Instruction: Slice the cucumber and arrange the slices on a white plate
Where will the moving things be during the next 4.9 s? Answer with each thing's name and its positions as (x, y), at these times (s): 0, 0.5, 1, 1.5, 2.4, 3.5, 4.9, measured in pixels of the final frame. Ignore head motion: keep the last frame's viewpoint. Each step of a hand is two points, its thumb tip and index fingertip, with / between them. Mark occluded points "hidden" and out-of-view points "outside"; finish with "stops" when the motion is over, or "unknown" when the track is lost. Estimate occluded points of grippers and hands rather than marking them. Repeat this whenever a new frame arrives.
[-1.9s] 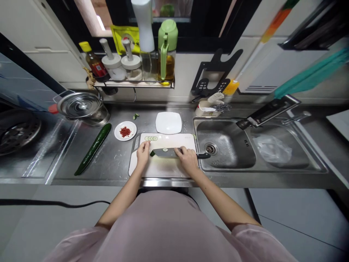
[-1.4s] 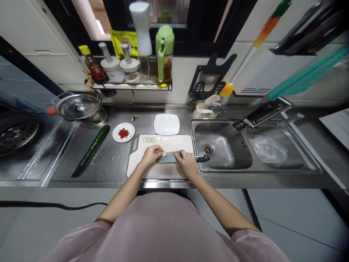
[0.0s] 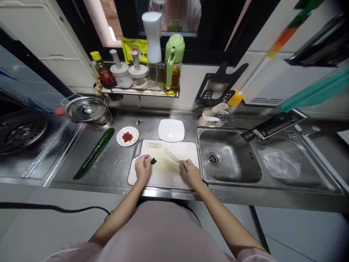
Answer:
kitchen knife with black handle: (177, 159) (174, 165) (167, 171) (166, 172) (164, 170) (162, 168) (181, 171)
left hand: (149, 158)/(150, 156) (157, 166)/(158, 163) (157, 167)/(158, 165) (157, 167)/(158, 166) (157, 167)/(157, 168) (156, 167)/(158, 166) (169, 167)/(169, 166)
right hand: (182, 165)/(180, 161) (178, 170)/(177, 171) (172, 178)/(171, 177) (173, 180)/(171, 178) (170, 179)/(168, 179) (169, 177)/(166, 175) (186, 172)/(180, 165)

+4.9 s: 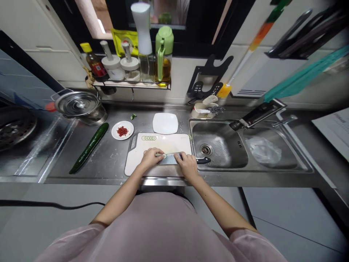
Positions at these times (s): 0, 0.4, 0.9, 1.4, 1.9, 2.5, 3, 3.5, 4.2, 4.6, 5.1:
kitchen knife with black handle: (176, 159) (176, 159) (177, 160) (177, 159) (175, 156) (170, 155) (170, 157) (165, 161) (160, 161) stops
thin round cucumber slice: (164, 156) (161, 145) (157, 138) stops
left hand: (164, 156)/(164, 155) (160, 145)/(159, 145) (156, 137)/(156, 138) (155, 136)/(156, 137) (146, 148)/(147, 147) (153, 156)/(153, 154) (153, 157)/(153, 155) (152, 158)/(153, 156) (152, 158)/(152, 159) stops
right hand: (180, 160)/(175, 154) (184, 162)/(178, 156) (185, 162)/(180, 156) (183, 161)/(179, 156) (180, 159)/(178, 155) (175, 159)/(174, 157) (174, 162)/(175, 163) (168, 165)/(168, 165) (167, 170)/(164, 169) stops

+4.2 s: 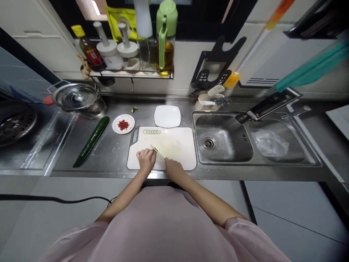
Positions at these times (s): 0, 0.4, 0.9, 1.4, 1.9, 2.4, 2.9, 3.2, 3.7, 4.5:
kitchen knife with black handle: (162, 156) (162, 156) (161, 156) (160, 155) (161, 154) (159, 153) (159, 151) (168, 150) (178, 150) (184, 154)
thin round cucumber slice: hidden hidden hidden hidden hidden hidden hidden hidden (167, 147) (161, 133)
left hand: (154, 152)/(155, 153) (154, 152)/(154, 154) (154, 152)/(154, 154) (154, 152)/(155, 154) (155, 152)/(155, 153) (154, 152)/(155, 152) (155, 152)/(156, 151) (153, 150)/(153, 149) (166, 147)/(165, 144) (161, 132)/(160, 133)
right hand: (170, 164)/(166, 163) (169, 164)/(166, 163) (168, 163)/(165, 163) (167, 162)/(164, 162) (167, 162)/(165, 161) (166, 160)/(164, 159) (165, 156)/(162, 155) (175, 155)/(171, 153) (185, 152)/(179, 145) (191, 158)/(185, 150)

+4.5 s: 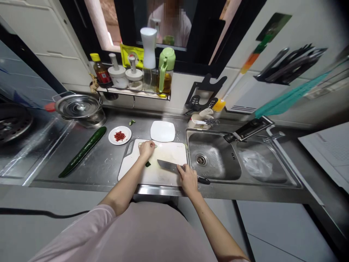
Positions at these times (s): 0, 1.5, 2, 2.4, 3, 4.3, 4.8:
kitchen knife with black handle: (176, 169) (169, 160) (159, 168) (156, 170) (154, 170) (152, 167) (152, 166)
left hand: (156, 145)/(155, 146) (146, 165)/(147, 162) (147, 165)/(148, 163) stops
right hand: (182, 172)/(177, 165) (172, 166)/(171, 166) (162, 173)/(163, 174) (160, 176)/(160, 177) (161, 180)/(158, 177) (158, 177)/(155, 175) (158, 175)/(155, 172)

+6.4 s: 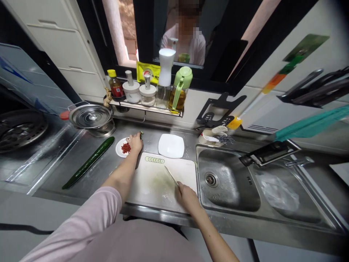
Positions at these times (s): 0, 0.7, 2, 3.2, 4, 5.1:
kitchen knife with black handle: (176, 182) (177, 185) (178, 188) (166, 197) stops
thin round cucumber slice: hidden (164, 178) (156, 181) stops
left hand: (141, 139)/(141, 135) (163, 177)/(162, 173) (153, 179)/(154, 178) (152, 179)/(153, 177) (152, 179)/(152, 177) (154, 180)/(154, 178)
right hand: (179, 189)/(176, 185) (181, 189)/(177, 180) (181, 195)/(180, 195) (175, 210)/(171, 205) (171, 209)/(167, 201) (174, 211)/(170, 204)

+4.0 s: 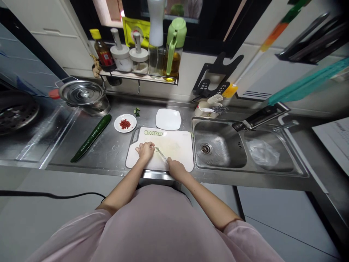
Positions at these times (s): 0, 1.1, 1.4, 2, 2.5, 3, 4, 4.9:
kitchen knife with black handle: (166, 159) (167, 160) (174, 161) (178, 155) (178, 155) (182, 156) (174, 157) (164, 158)
thin round cucumber slice: (161, 134) (161, 134) (161, 134) (161, 134) (161, 134) (161, 134) (154, 148) (152, 148)
thin round cucumber slice: (156, 149) (157, 149) (158, 150) (146, 139) stops
left hand: (153, 147)/(154, 147) (156, 148)/(155, 147) (156, 149)/(156, 149) (143, 139)/(145, 139) (142, 137)/(144, 137) (158, 133)/(159, 131) (152, 148)/(153, 147) (149, 146)/(149, 146)
right hand: (172, 167)/(169, 163) (175, 169)/(171, 165) (180, 166)/(177, 164) (183, 160)/(180, 158) (182, 160)/(180, 158) (186, 161)/(184, 160) (177, 162)/(177, 158) (170, 165)/(167, 161)

